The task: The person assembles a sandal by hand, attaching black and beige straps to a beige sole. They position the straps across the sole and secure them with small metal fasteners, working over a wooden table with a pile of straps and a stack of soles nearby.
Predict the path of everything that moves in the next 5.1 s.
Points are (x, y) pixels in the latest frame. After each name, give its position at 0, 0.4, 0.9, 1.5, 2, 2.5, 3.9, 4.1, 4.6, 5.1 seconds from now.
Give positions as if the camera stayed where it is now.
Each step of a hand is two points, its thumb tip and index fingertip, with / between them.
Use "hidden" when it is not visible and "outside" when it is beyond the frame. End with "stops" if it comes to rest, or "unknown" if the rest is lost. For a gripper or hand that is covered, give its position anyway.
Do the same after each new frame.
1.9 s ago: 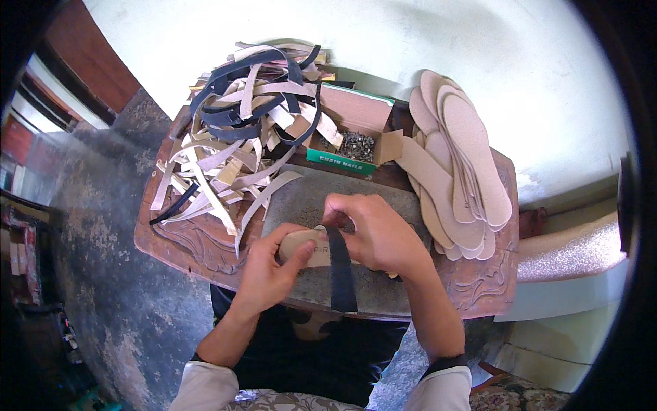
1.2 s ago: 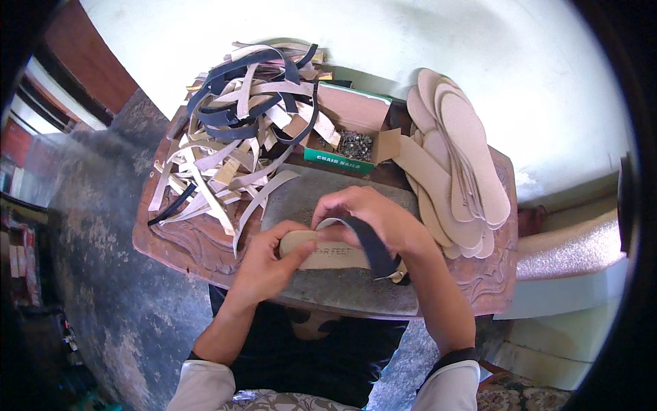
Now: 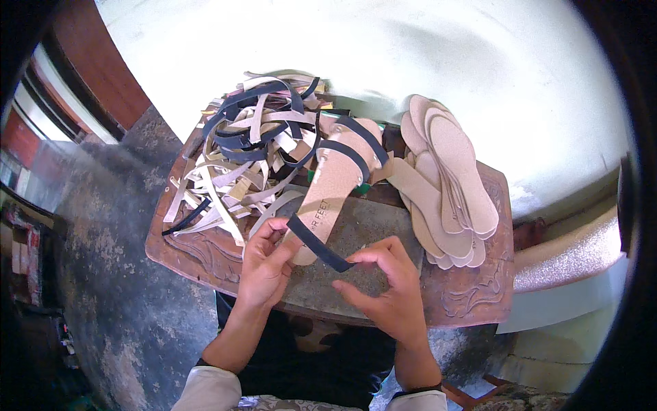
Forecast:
beige sandal with black straps: (331, 190) (321, 187) (330, 193) (278, 221) (278, 215) (290, 219) (282, 217) (282, 217) (272, 213) (275, 214)
left hand: (296, 239)/(293, 223) (310, 261)/(301, 244) (310, 277)/(306, 245) (323, 262)/(329, 247) (322, 254)/(327, 240) (321, 255)/(320, 233) (312, 245)/(304, 224) (313, 244)/(305, 223) (308, 239)/(303, 224) (322, 248)/(324, 235)
right hand: (349, 279)/(353, 258) (352, 267)/(358, 240) (349, 269)/(359, 250) (345, 265)/(342, 248) (341, 260)/(340, 249) (345, 261)/(341, 247) (352, 172)/(359, 162) (354, 169)/(362, 156) (367, 201)/(366, 197) (349, 258)/(351, 245)

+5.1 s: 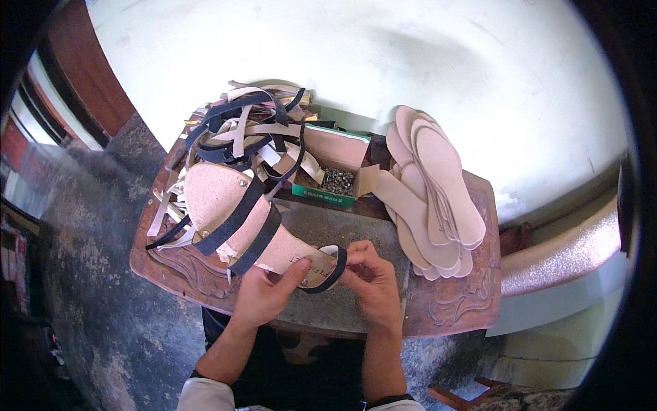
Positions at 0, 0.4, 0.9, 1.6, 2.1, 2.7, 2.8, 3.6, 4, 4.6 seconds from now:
beige sandal with black straps: (259, 230) (260, 231) (259, 231) (264, 227) (264, 230) (276, 222) (277, 223) (284, 229) stops
right hand: (335, 273)/(337, 260) (331, 272)/(332, 262) (330, 272)/(331, 262) (328, 271)/(332, 246) (323, 268)/(327, 251) (327, 261)/(328, 251) (326, 259)/(328, 252) (335, 277)/(342, 248) (315, 288)/(341, 240) (310, 291)/(339, 243)

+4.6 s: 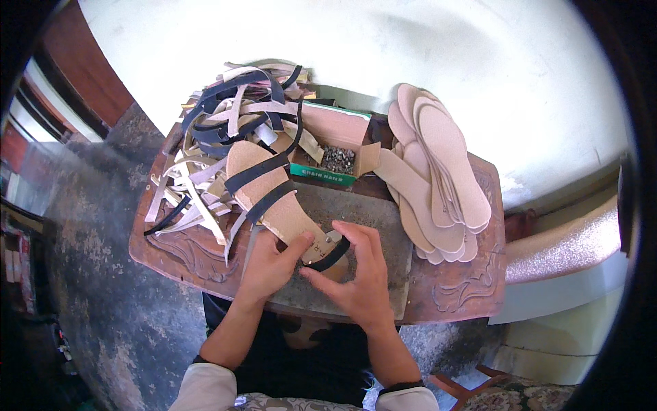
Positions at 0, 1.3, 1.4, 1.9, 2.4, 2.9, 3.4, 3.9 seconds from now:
beige sandal with black straps: (284, 212) (310, 219) (318, 222) (381, 256) (429, 294) (508, 236) (506, 175) (477, 168)
small metal tack: (328, 240) (349, 262) (353, 268) (394, 301) (417, 342) hidden hidden hidden
left hand: (308, 234)/(312, 227) (332, 255)/(337, 237) (338, 259)/(343, 242) (382, 271)/(388, 266) (421, 314)/(425, 307) (474, 239)/(473, 232) (482, 160)/(475, 156) (455, 163)/(450, 153)
right hand: (308, 274)/(338, 224) (366, 247)/(366, 231) (372, 271)/(367, 257) (399, 322)/(406, 296) (439, 304)/(437, 296) (512, 249)/(509, 244) (537, 193)/(532, 192) (500, 182)/(498, 182)

